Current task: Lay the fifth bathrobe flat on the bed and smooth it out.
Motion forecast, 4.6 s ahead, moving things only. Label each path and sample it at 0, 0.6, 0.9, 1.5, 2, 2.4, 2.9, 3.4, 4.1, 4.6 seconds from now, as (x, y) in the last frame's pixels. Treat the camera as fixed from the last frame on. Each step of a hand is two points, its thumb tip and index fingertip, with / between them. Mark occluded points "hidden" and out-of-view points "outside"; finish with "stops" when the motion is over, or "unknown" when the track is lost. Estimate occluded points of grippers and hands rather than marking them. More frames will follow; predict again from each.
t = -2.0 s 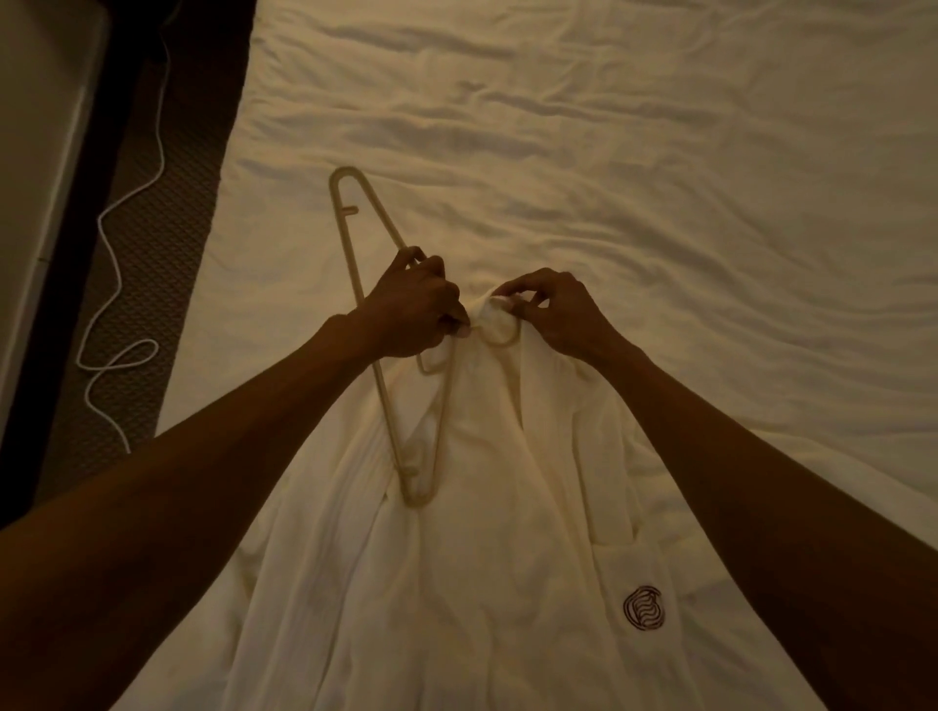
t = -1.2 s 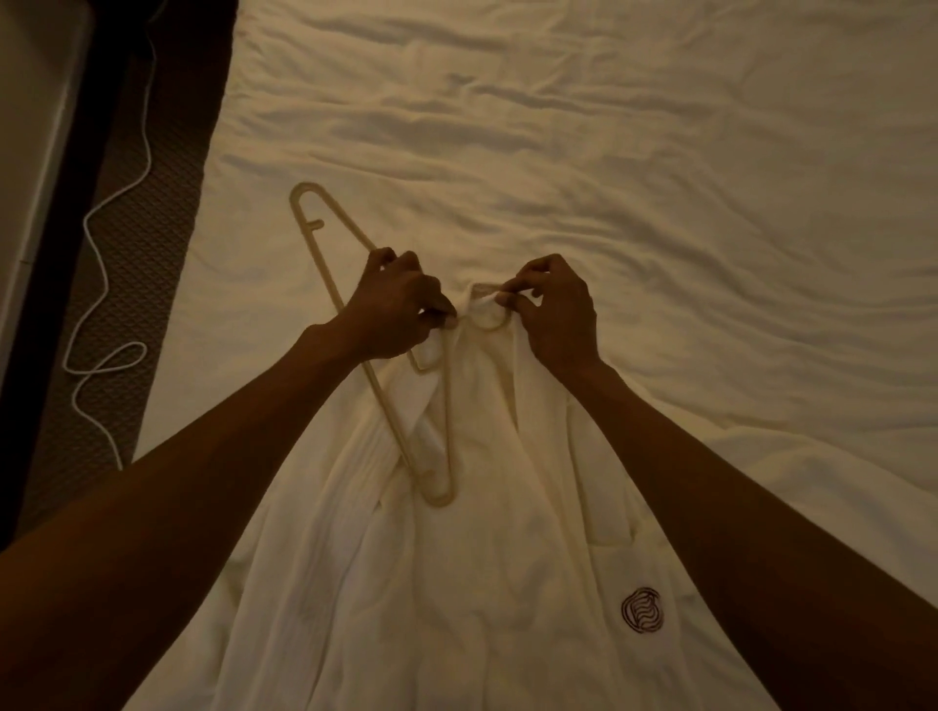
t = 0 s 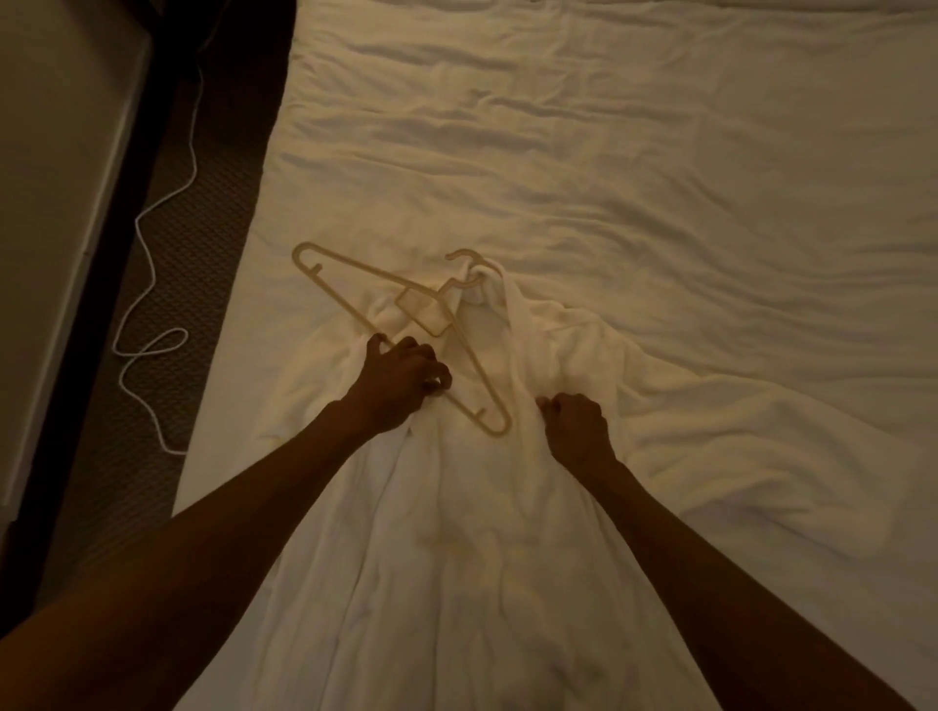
beige plastic hanger: (422, 315) (434, 329) (436, 337) (462, 353) (487, 351) (496, 342) (484, 342) (486, 322) (501, 328) (511, 326)
white bathrobe with logo: (476, 535) (475, 562) (483, 569) (480, 574) (491, 570) (483, 560) (483, 560) (440, 577) (507, 548) (526, 536)
left hand: (427, 384)/(444, 386) (454, 394)/(473, 406) (466, 403)/(485, 409) (422, 401)/(428, 388) (453, 401)/(459, 393) (465, 405)/(450, 393) (400, 433)/(376, 425) (292, 394)/(302, 410) (490, 452)/(487, 443) (490, 285)/(478, 283)
right hand: (541, 399)/(553, 420) (555, 465)/(589, 451) (589, 442)/(595, 450) (585, 446)/(581, 442) (573, 447)/(566, 457) (550, 407)/(563, 394) (439, 400)/(450, 393) (442, 370)/(444, 373) (540, 390)/(524, 368) (566, 327)/(556, 306)

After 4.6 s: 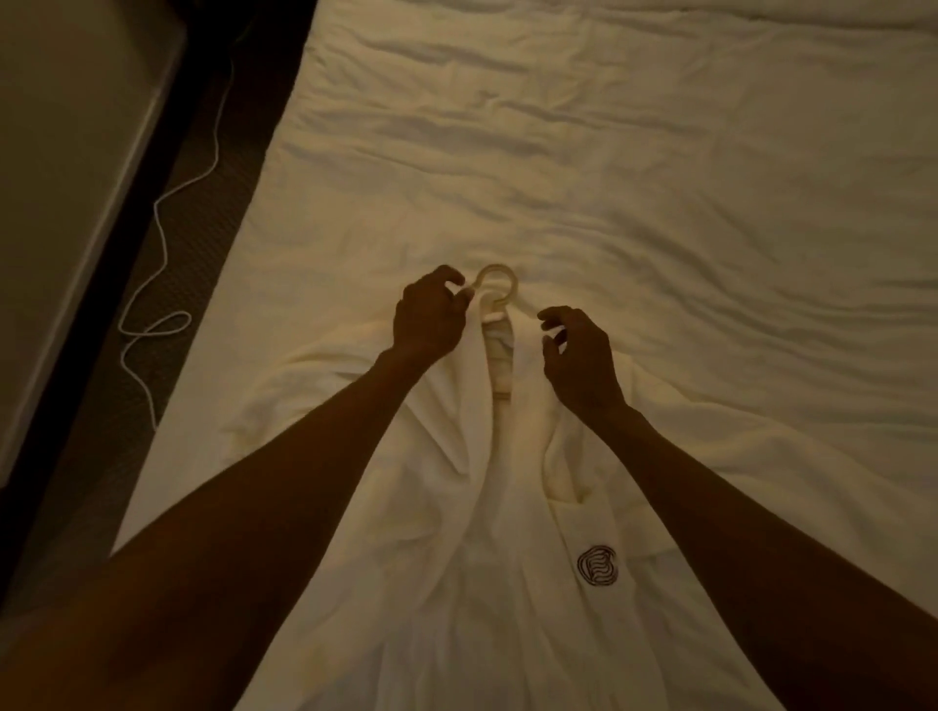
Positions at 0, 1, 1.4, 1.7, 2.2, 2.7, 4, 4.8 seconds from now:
beige plastic hanger: (498, 334) (493, 297) stops
white bathrobe with logo: (484, 557) (481, 523) (466, 536) (466, 536) (461, 568) (490, 581) (491, 607) (512, 608)
left hand: (471, 288)/(461, 286) (520, 221)/(517, 205) (477, 338)/(476, 319) (375, 502)/(361, 472) (302, 638)/(293, 653) outside/(387, 704) outside outside
right hand: (549, 339)/(540, 316) (579, 291)/(597, 311) (611, 393)/(632, 378) (572, 572)/(595, 561) outside outside outside outside

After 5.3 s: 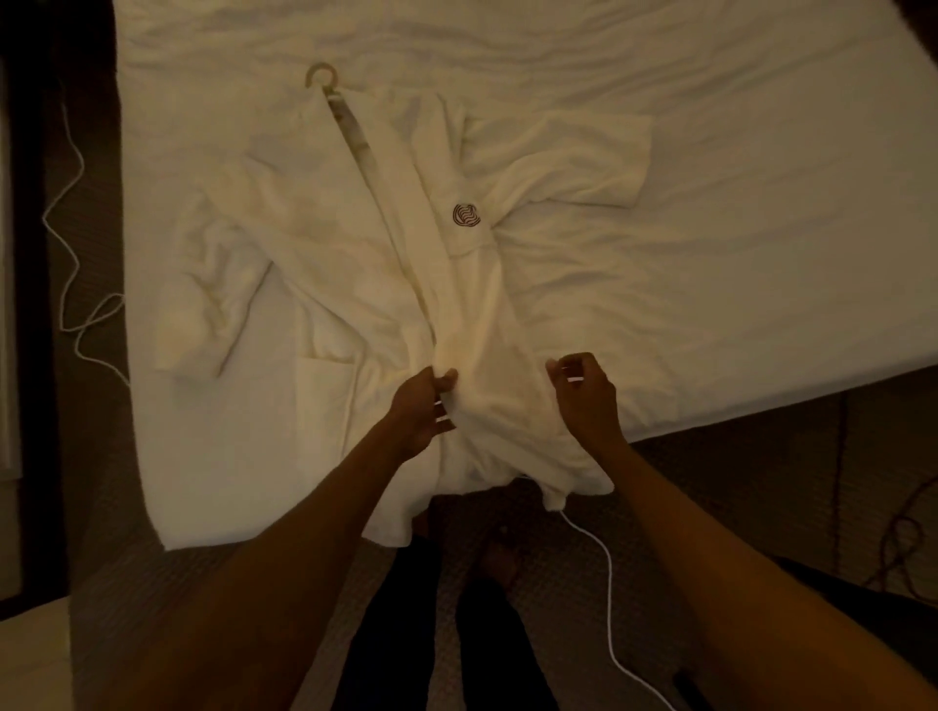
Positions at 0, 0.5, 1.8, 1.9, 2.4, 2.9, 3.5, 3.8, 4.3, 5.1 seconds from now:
white bathrobe with logo: (425, 308) (389, 310) (400, 300) (396, 302) (388, 290) (395, 299) (389, 312) (381, 307) (415, 302) (401, 309)
white bathrobe belt: hidden hidden (465, 350) (461, 360) (497, 309) (540, 193) (464, 309) (464, 309) (388, 344) (307, 297)
left hand: (458, 371)/(458, 368) (361, 405)/(353, 412) (389, 333)/(387, 307) (386, 333)/(384, 308) (422, 313)/(414, 284) (410, 322)/(407, 318) (299, 370)/(327, 379) (313, 422)/(340, 399) (373, 350)/(373, 346) (272, 241)/(289, 253)
right hand: (549, 359)/(558, 368) (474, 424)/(492, 421) (458, 360)/(474, 359) (449, 369)/(464, 378) (451, 256)/(465, 299) (546, 154)/(540, 190) (328, 330)/(386, 327) (333, 348)/(373, 320) (408, 334)/(435, 321) (399, 331)/(430, 318)

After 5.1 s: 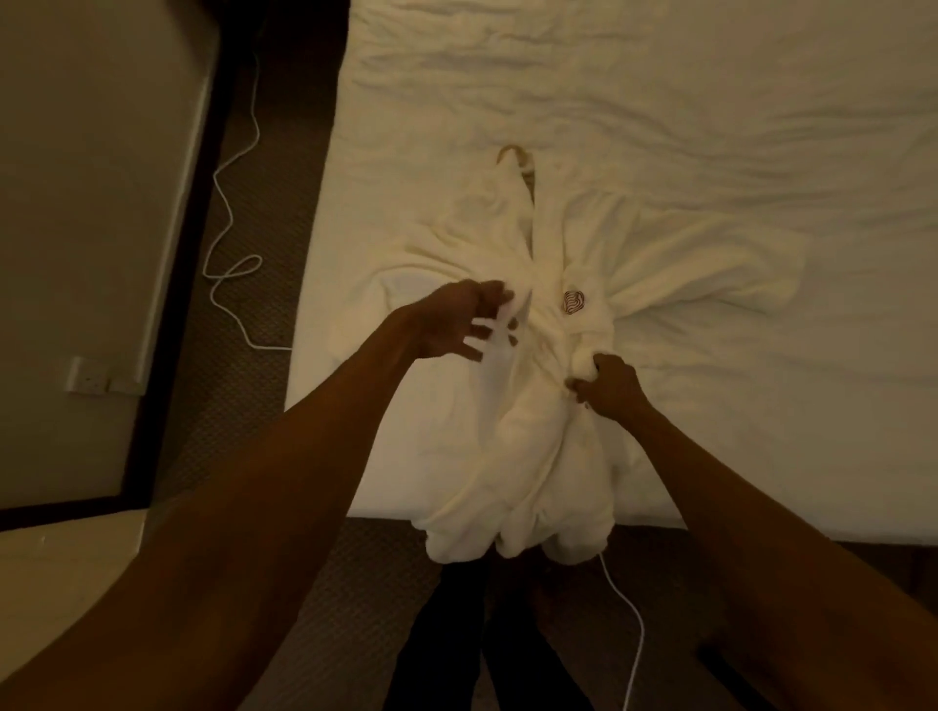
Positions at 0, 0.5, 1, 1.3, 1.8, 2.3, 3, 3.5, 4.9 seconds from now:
white bathrobe with logo: (539, 352) (569, 384) (633, 444) (657, 468) (644, 474) (653, 447) (793, 505) (838, 521) outside
white bathrobe belt: (501, 337) (632, 357) (695, 320) (733, 295) (771, 201) (832, 136) outside outside hidden
left hand: (510, 295)/(516, 306) (504, 317)/(484, 303) (605, 232)/(560, 257) (673, 85)/(611, 191) outside outside unknown
right hand: (562, 384)/(586, 377) (671, 236)/(681, 271) (788, 102)/(781, 158) outside/(862, 40) outside unknown

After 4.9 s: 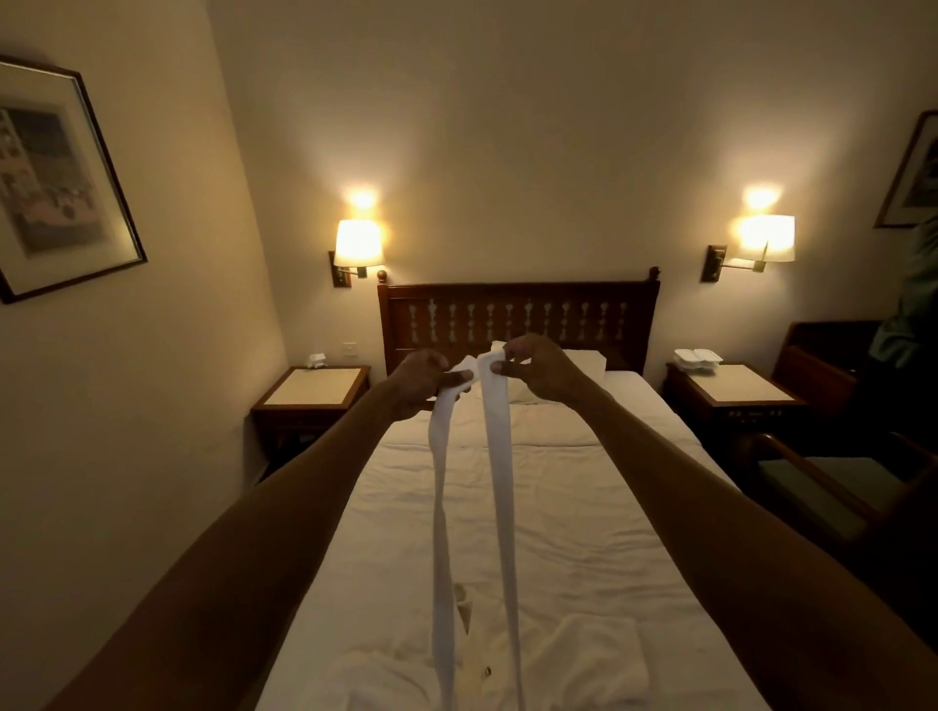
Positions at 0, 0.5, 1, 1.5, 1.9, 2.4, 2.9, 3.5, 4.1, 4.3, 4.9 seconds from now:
white bathrobe with logo: (484, 682) (495, 671) (499, 675) (499, 678) (495, 681) (496, 680) (486, 689) outside outside stops
white bathrobe belt: (495, 432) (509, 422) (505, 403) (497, 411) (487, 417) (489, 440) (499, 489) (487, 653) outside outside outside
left hand: (470, 372)/(459, 377) (496, 379)/(500, 387) (494, 374)/(492, 368) (492, 390)/(490, 395) (480, 393)/(475, 392) (487, 400)/(468, 411) (489, 484)/(480, 493) (399, 640)/(391, 662) outside outside outside
right hand: (493, 368)/(509, 378) (506, 355)/(508, 364) (527, 375)/(523, 378) (505, 385)/(517, 374) (491, 420)/(501, 412) (508, 435)/(507, 435) (512, 473)/(510, 484) (567, 658)/(590, 674) outside outside outside

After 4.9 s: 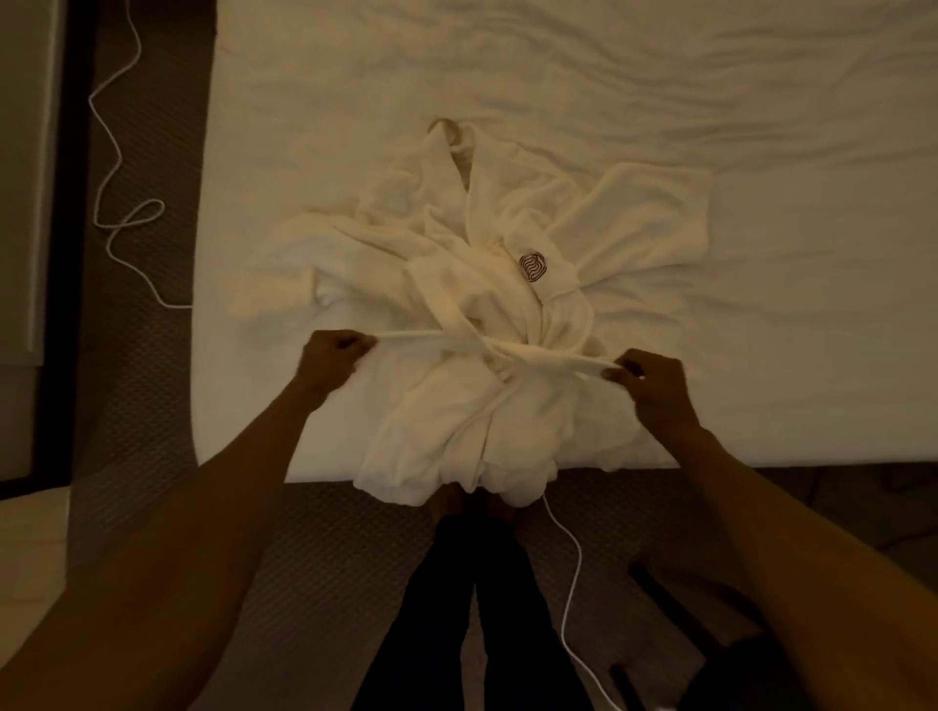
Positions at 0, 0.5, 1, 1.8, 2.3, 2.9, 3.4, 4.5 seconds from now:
white bathrobe belt: (498, 350) (481, 365) (486, 375) (508, 359) (514, 361) (519, 351) (524, 337) (539, 272)
left hand: (374, 341)/(372, 347) (405, 382)/(402, 345) (413, 375)/(409, 382) (460, 364)/(461, 339) (457, 351)/(454, 354) (420, 301)/(423, 302) (432, 248)/(432, 243) (529, 267)/(529, 244)
right hand: (608, 370)/(619, 385) (546, 390)/(559, 351) (556, 379)/(572, 396) (553, 364)/(560, 344) (570, 362)/(584, 351) (595, 327)/(643, 362) (611, 260)/(602, 265) (588, 196)/(570, 223)

